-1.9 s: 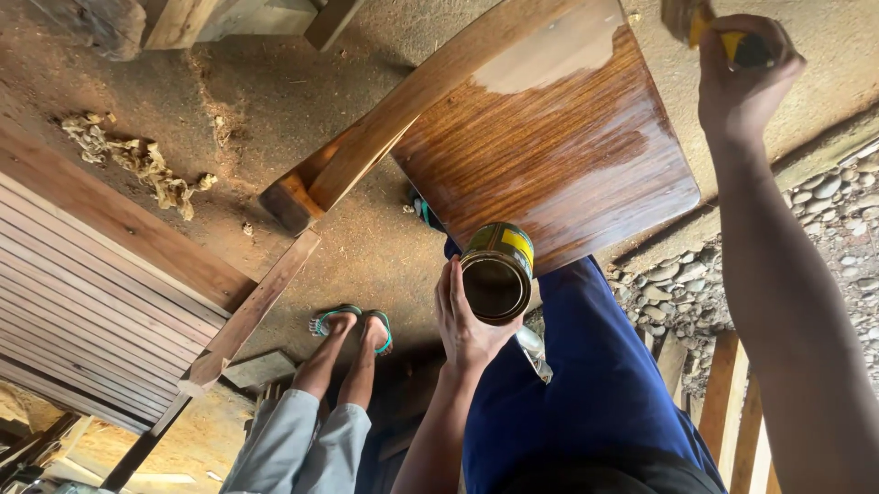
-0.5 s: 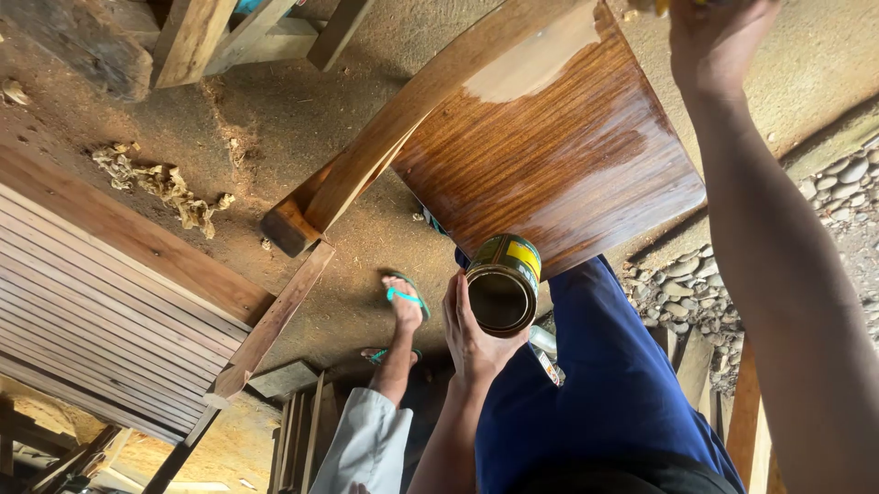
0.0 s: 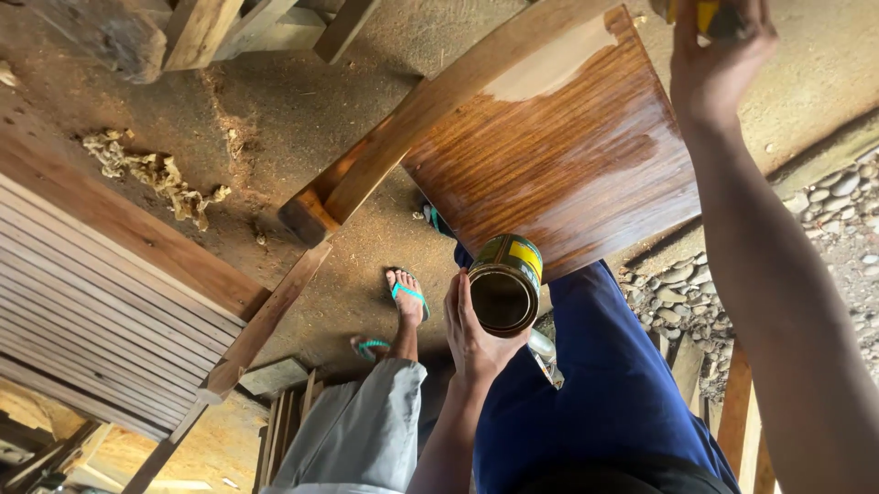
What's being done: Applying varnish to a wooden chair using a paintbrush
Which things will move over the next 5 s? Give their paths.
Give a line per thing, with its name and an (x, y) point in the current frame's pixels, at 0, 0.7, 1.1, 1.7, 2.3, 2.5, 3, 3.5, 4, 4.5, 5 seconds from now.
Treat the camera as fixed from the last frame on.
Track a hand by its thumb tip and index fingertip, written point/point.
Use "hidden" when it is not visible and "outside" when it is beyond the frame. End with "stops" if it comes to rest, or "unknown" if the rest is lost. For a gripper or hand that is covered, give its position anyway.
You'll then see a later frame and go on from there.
varnish can with yellow label: (504, 285) (487, 289) (488, 291) (517, 254) (585, 234) (589, 233) (559, 231) (469, 293) (456, 298) (453, 298) (460, 296)
yellow-handled paintbrush: (698, 14) (723, 21) (625, 72) (665, 212) (658, 286) (670, 304) (727, 246) (606, 86) (582, 86) (552, 96) (519, 123)
left hand: (528, 305)/(465, 273) (512, 310)/(446, 282) (513, 312)/(448, 282) (539, 288)/(488, 237) (578, 247)/(581, 210) (582, 241)/(585, 209) (573, 274)/(536, 206) (489, 318)/(433, 277) (474, 323)/(417, 281) (477, 323)/(413, 283) (481, 321)/(421, 281)
right hand: outside/(698, 3) outside/(703, 7) (629, 69)/(630, 67) (649, 212)/(660, 204) (640, 274)/(655, 278) (662, 287)/(672, 299) (702, 237)/(715, 227) (590, 95)/(590, 94) (558, 80)/(557, 85) (539, 84)/(527, 89) (528, 117)/(515, 111)

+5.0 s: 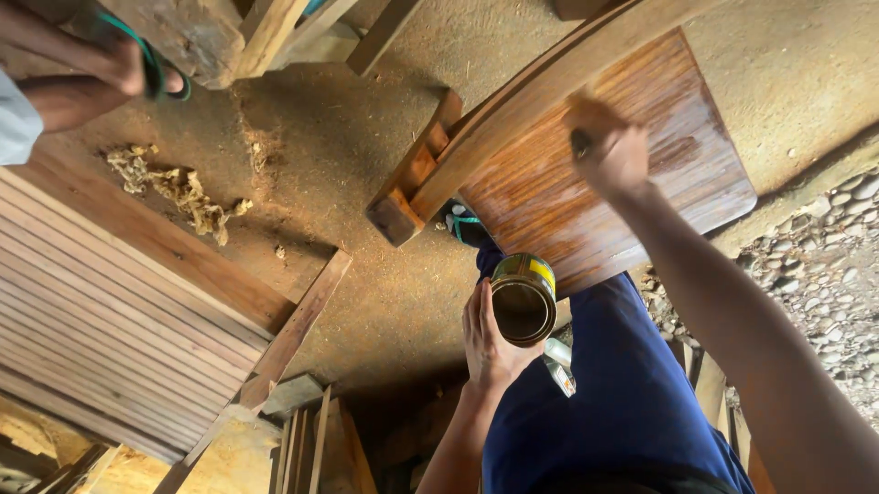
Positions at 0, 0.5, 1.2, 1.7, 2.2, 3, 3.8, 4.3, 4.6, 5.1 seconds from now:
varnish can with yellow label: (523, 299) (527, 302) (539, 308) (554, 322) (562, 374) (644, 392) (720, 372) (820, 308) (795, 296) (725, 328)
yellow-handled paintbrush: (581, 126) (588, 94) (625, 79) (653, 134) (589, 240) (692, 420) (813, 459) outside outside (870, 71)
left hand: (542, 325)/(485, 285) (548, 323)/(490, 286) (558, 332)/(501, 295) (576, 344)/(521, 311) (586, 389)/(522, 372) (666, 414)/(621, 375) (721, 381)/(703, 362) (856, 330)/(796, 292) (823, 313)/(762, 293) (748, 331)/(688, 326)
right hand: (590, 120)/(578, 115) (620, 84)/(598, 90) (612, 85)/(605, 84) (655, 134)/(661, 131) (588, 244)/(592, 233) (677, 424)/(679, 411) (801, 447)/(824, 454) outside outside (860, 69)/(866, 80)

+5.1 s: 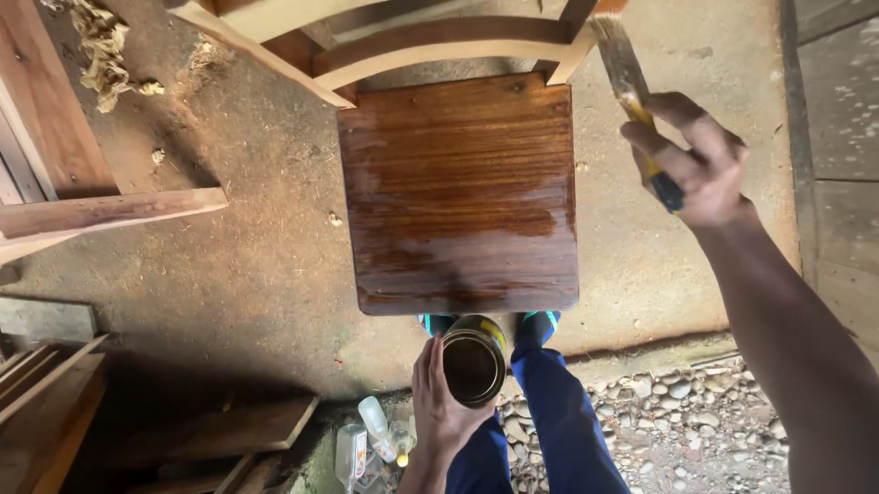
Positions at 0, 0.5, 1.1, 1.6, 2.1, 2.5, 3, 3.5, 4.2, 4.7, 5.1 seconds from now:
varnish can with yellow label: (472, 361) (473, 350) (470, 352) (476, 361) (394, 347) (299, 316) (298, 316) (297, 316) (304, 308) (433, 270) (463, 252)
yellow-handled paintbrush: (637, 113) (684, 96) (680, 79) (739, 73) (693, 131) (565, 108) (556, 102) (530, 84) (479, 170) (470, 311) (464, 284)
left hand: (495, 380)/(438, 337) (495, 384)/(437, 334) (495, 383)/(436, 336) (496, 391)/(437, 342) (412, 381)/(355, 318) (310, 348)/(263, 278) (305, 347)/(255, 277) (309, 345)/(256, 277) (314, 336)/(263, 265) (415, 286)/(421, 235) (446, 269)/(455, 231)
right hand: (633, 111)/(631, 117) (664, 107)/(662, 112) (671, 106)/(676, 105) (715, 91)/(730, 78) (700, 152)/(716, 159) (537, 134)/(562, 139) (527, 119)/(546, 128) (517, 106)/(538, 111) (477, 175)/(488, 177) (464, 313)/(481, 303) (450, 285)/(473, 266)

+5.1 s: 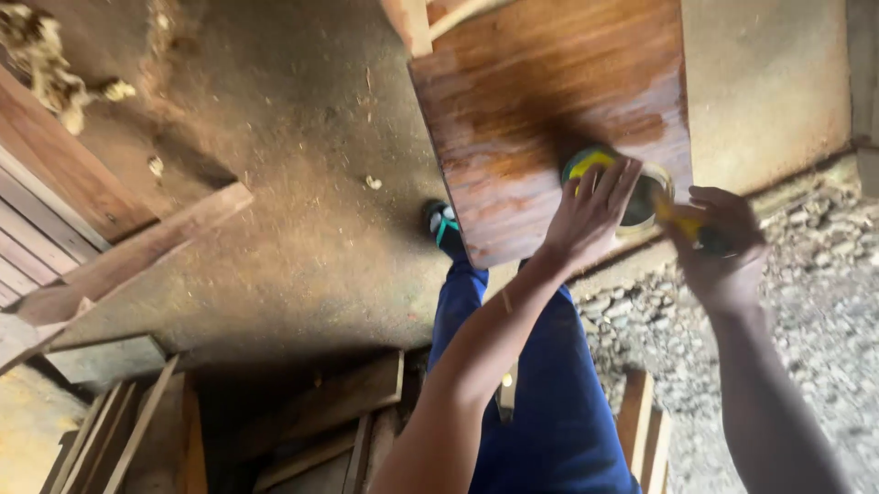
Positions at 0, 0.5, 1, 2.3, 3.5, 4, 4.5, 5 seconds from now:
yellow-handled paintbrush: (680, 218) (711, 236) (711, 196) (689, 18) outside outside outside outside
left hand: (611, 208)/(634, 167) (609, 205)/(625, 161) (494, 291)/(455, 251) (421, 310)/(366, 271) (422, 310)/(370, 273) stops
right hand: (656, 224)/(692, 198) (713, 222)/(725, 234) (715, 198)/(731, 209) (670, 68)/(693, 74) (730, 37)/(731, 61) (790, 20)/(793, 46) (826, 19)/(823, 43) outside

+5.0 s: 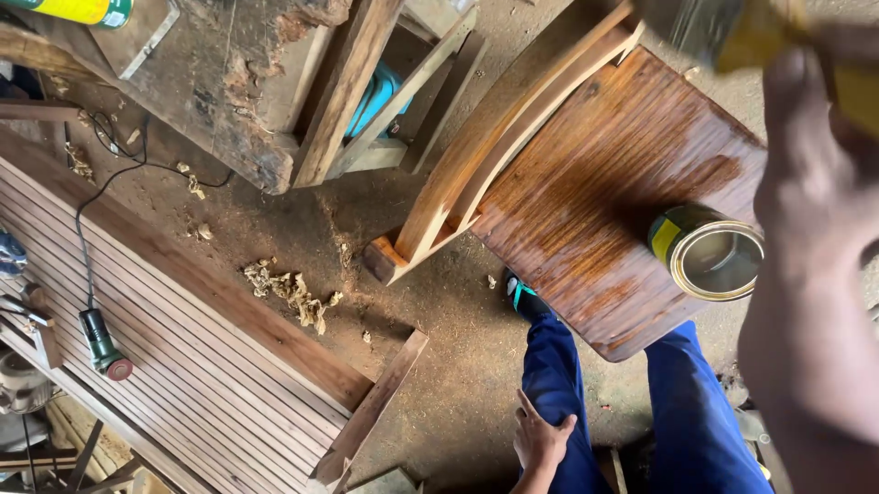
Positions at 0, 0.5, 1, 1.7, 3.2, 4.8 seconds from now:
yellow-handled paintbrush: (762, 34) (695, 127) (555, 213) (707, 97) (510, 262) (477, 278)
right hand: (774, 67)/(790, 60) (694, 157)/(710, 157) (564, 225)/(576, 224) (704, 128)/(727, 133) (512, 281)/(517, 281) (489, 273)/(496, 274)

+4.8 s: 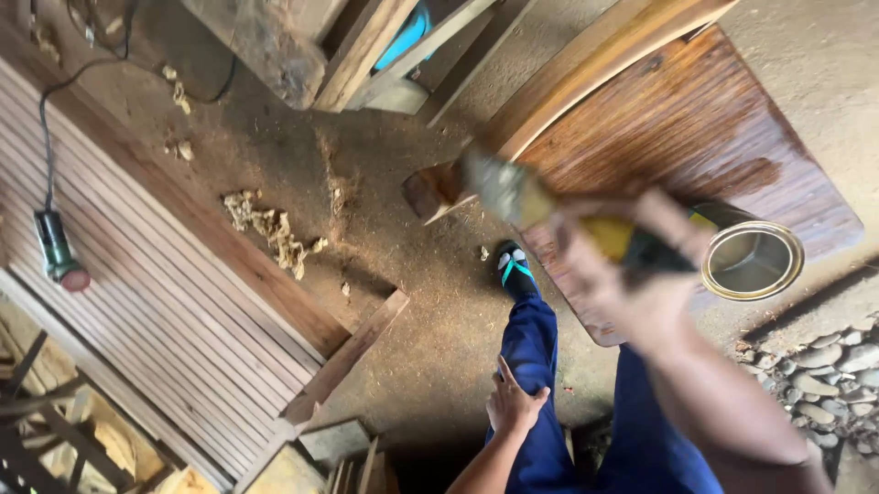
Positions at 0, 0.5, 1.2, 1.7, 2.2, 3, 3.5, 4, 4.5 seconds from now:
varnish can with yellow label: (743, 252) (743, 252) (743, 252) (743, 252) (754, 252) (786, 222) stops
yellow-handled paintbrush: (563, 217) (610, 211) (766, 269) (855, 302) outside (829, 380) (605, 162) (613, 165) (586, 191)
left hand: (546, 387)/(496, 355) (538, 384)/(495, 352) (664, 314)/(699, 278) (662, 307)/(695, 276) (722, 266)/(779, 233) (688, 345)/(642, 308) (574, 388)/(518, 367) (563, 373)/(513, 351) (560, 373)/(512, 351)
right hand: (581, 213)/(586, 216) (627, 225)/(619, 212) (744, 267)/(761, 256) (846, 284)/(874, 300) outside (850, 395)/(852, 378) (607, 175)/(625, 163) (611, 180)/(631, 169) (581, 200)/(591, 191)

